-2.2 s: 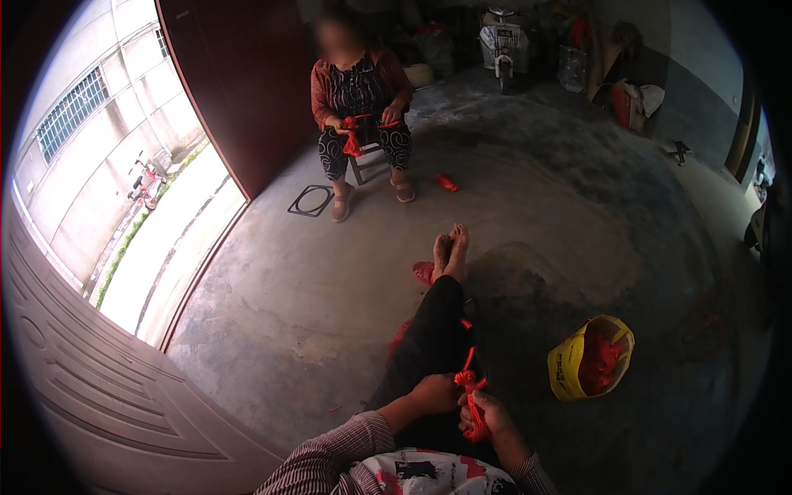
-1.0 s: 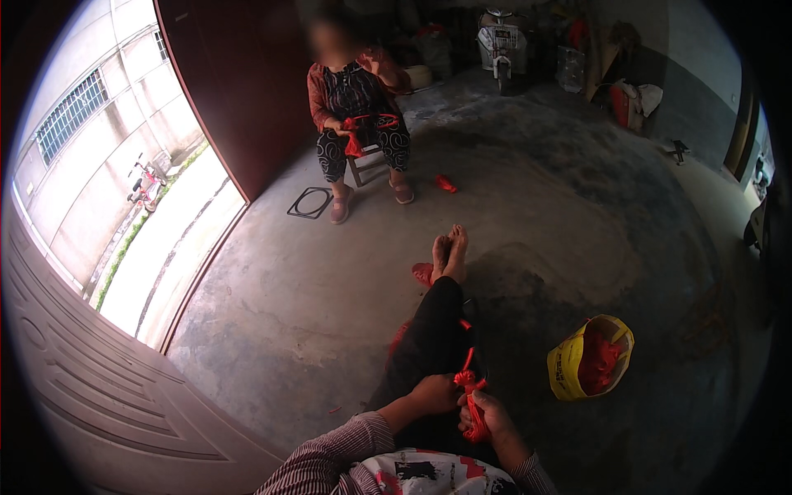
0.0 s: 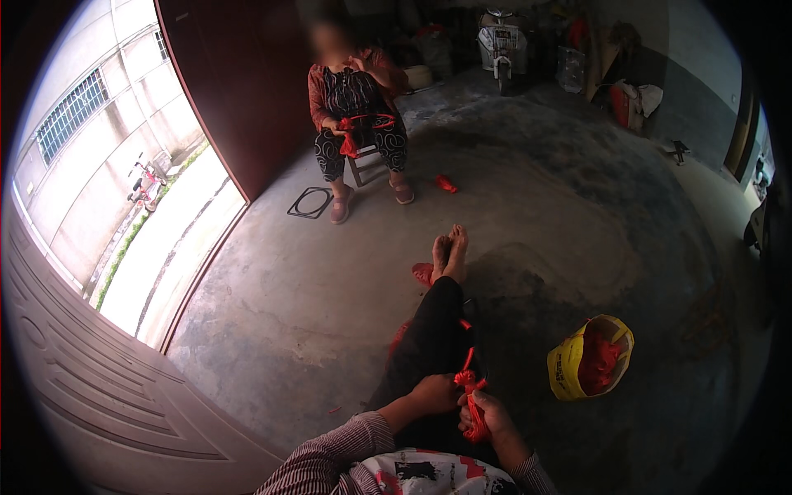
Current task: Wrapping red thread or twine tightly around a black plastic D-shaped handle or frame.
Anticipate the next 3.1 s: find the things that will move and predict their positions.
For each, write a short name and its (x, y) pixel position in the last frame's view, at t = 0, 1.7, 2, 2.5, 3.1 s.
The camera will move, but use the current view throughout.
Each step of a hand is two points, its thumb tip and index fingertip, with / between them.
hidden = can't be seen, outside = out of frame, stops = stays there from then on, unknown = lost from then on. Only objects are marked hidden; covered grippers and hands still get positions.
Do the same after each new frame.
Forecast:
bundle of red twine: (475, 412) (463, 372) (497, 367) (558, 434) (507, 399)
left hand: (465, 397)/(465, 386) (452, 364)/(460, 361) (470, 375)/(473, 362) (478, 392)/(475, 383) (480, 392)/(477, 385)
right hand: (477, 391)/(462, 402) (477, 385)/(483, 363) (505, 373)/(513, 365) (585, 432)/(587, 392) (500, 391)/(505, 377)

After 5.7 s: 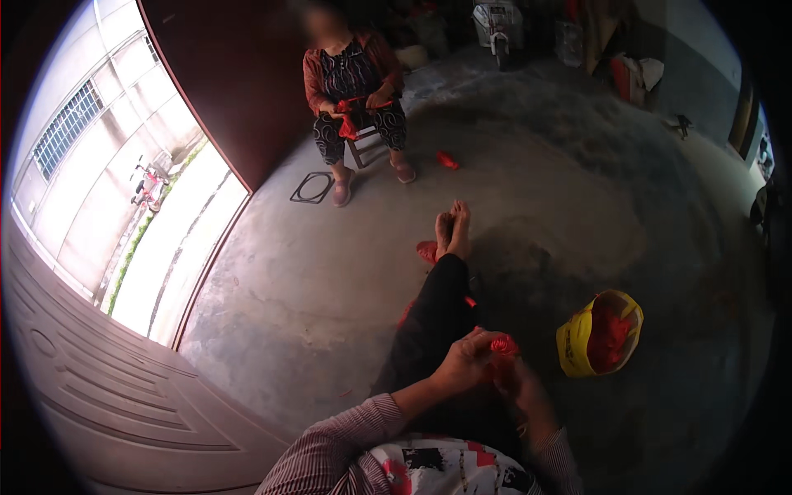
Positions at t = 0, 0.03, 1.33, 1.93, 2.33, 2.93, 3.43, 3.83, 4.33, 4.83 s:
bundle of red twine: (502, 351) (499, 348) (593, 390) (507, 391) (508, 373) (494, 356) (558, 420) (592, 413) (483, 354) (523, 360)
black frame partly wrapped in red twine: (475, 321) (475, 321) (482, 343) (484, 343) (481, 340) (487, 329) (482, 341) stops
left hand: (495, 358)/(507, 343) (490, 350)/(503, 337) (480, 385)/(480, 380) (488, 381)/(487, 363) (481, 348)/(480, 350) (496, 343)/(489, 348) (478, 337)/(484, 357) (489, 363)/(483, 354) (479, 340)/(487, 329) (472, 356)/(470, 333)
right hand: (518, 361)/(504, 360) (521, 359)/(507, 358) (610, 365)/(606, 355) (499, 398)/(496, 388) (513, 382)/(511, 373) (492, 368)/(497, 347) (580, 394)/(565, 397) (610, 403)/(602, 398) (530, 364)/(512, 360) (540, 366)/(543, 355)

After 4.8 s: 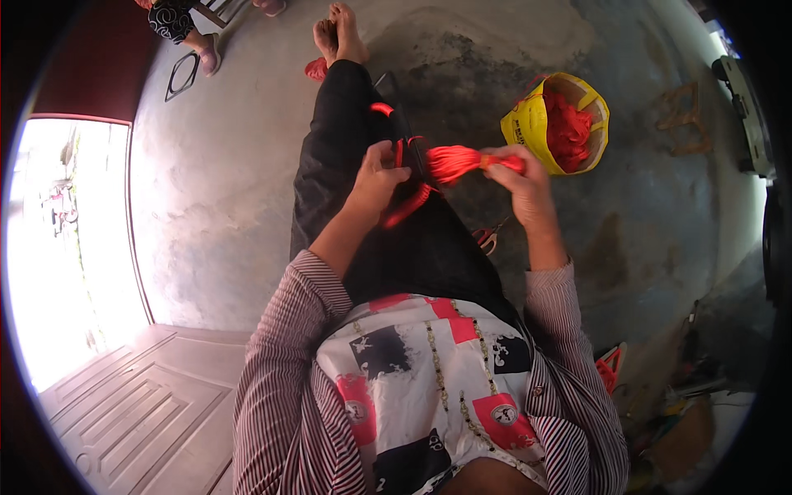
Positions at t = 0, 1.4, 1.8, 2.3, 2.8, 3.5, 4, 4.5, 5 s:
bundle of red twine: (468, 162) (473, 186) (416, 177) (626, 222) (474, 228) (444, 167) (567, 307) (475, 201) (418, 182)
left hand: (401, 170)/(389, 142) (408, 160)/(407, 164) (403, 154)/(401, 172) (409, 152)/(419, 178) (473, 248)/(470, 210) (411, 184)/(403, 168) (440, 208)/(426, 202) (399, 168)/(403, 168) (402, 162)/(404, 171)
right hand: (493, 168)/(493, 152) (480, 201)/(480, 188) (429, 197)/(433, 172) (645, 211)/(624, 193) (491, 216)/(471, 213) (446, 172)/(454, 158) (599, 279)/(559, 253) (486, 206)/(474, 190) (421, 190)/(422, 168)

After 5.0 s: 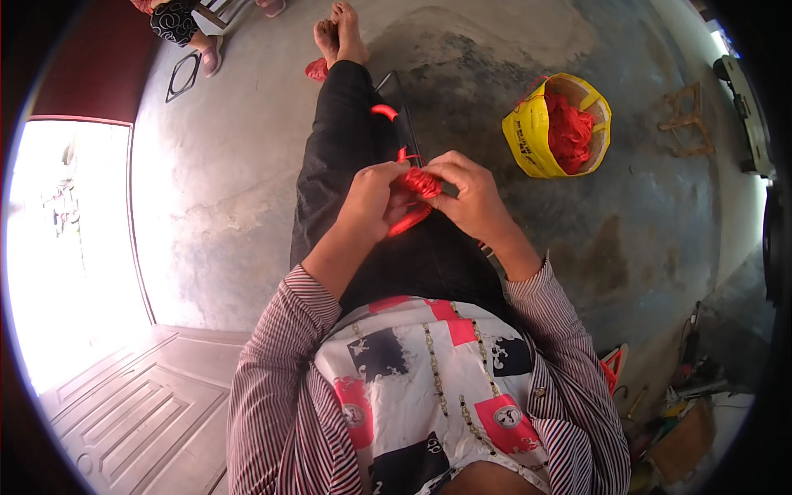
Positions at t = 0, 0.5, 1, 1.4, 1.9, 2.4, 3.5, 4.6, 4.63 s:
bundle of red twine: (420, 184) (568, 242) (475, 231) (356, 169) (479, 177) (539, 225) (445, 208) (668, 251) (672, 251)
left hand: (404, 164)/(406, 173) (395, 153)/(410, 179) (477, 245)/(471, 204) (374, 171)/(392, 149) (414, 188)/(411, 163) (427, 208)/(413, 167) (416, 193)/(418, 198) (417, 177)/(426, 192) (416, 179)/(425, 193)
right hand: (422, 193)/(424, 171) (603, 207)/(572, 198) (494, 209)/(473, 218) (458, 168)/(451, 165) (506, 183)/(503, 172) (560, 205)/(549, 172) (447, 215)/(439, 203) (691, 239)/(672, 213) (695, 239)/(677, 213)

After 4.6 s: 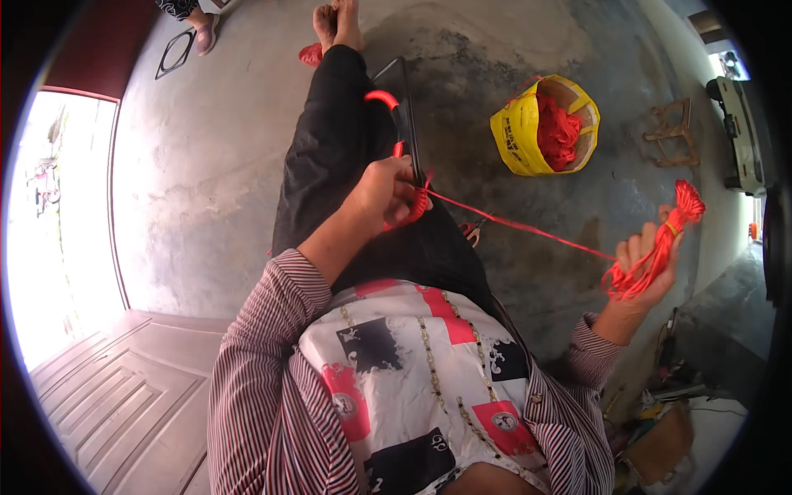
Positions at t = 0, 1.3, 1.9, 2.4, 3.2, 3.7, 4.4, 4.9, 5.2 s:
bundle of red twine: (657, 245) (428, 174) (544, 247) (477, 215) (509, 225) (405, 177) (649, 234) (414, 179) (359, 178)
black frame partly wrapped in red twine: (406, 144) (401, 139) (404, 148) (405, 149) (402, 138) (402, 138) (404, 144) (402, 118) (402, 118)
left hand: (406, 163)/(414, 178) (396, 184)/(402, 155) (410, 191)/(403, 153) (411, 194)/(404, 155) (422, 183)/(419, 163) (382, 148)/(386, 163) (408, 175)/(407, 177) (413, 176)/(421, 157) (392, 190)/(403, 172)
right hand: (679, 235)/(663, 209) (429, 189)/(430, 171) (569, 253)/(580, 241) (460, 215)/(457, 198) (514, 220)/(508, 205) (424, 193)/(427, 162) (676, 241)/(659, 228) (467, 194)/(440, 202) (422, 189)/(424, 175)

